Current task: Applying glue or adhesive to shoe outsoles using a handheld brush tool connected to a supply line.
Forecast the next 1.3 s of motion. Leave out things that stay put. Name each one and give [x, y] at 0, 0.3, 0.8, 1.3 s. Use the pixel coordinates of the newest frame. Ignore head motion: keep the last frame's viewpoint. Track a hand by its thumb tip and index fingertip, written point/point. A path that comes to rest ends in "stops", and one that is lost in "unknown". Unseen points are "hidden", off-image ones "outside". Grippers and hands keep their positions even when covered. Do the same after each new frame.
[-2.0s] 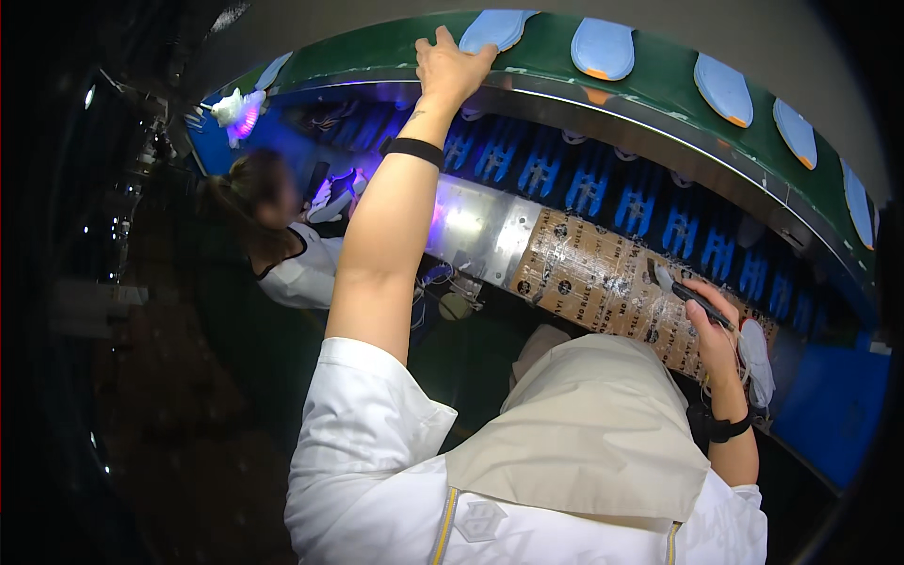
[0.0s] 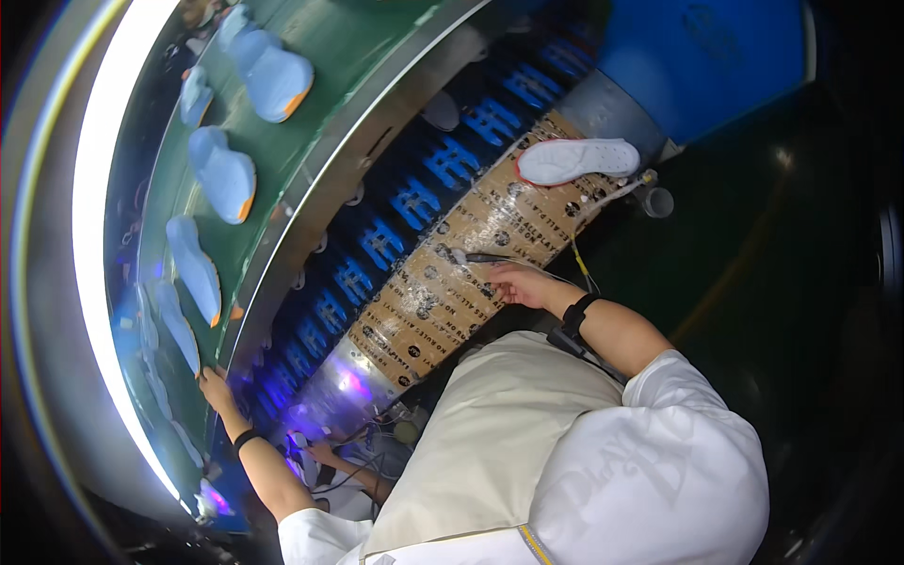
glue brush with supply line: [480, 257] [485, 275] stops
left hand: [212, 364]/[208, 370] [201, 362]/[197, 368] [182, 362]/[177, 360] [182, 378]/[177, 374]
right hand: [490, 277]/[488, 279] [491, 311]/[486, 312] [518, 365]/[516, 363] [571, 354]/[571, 337]

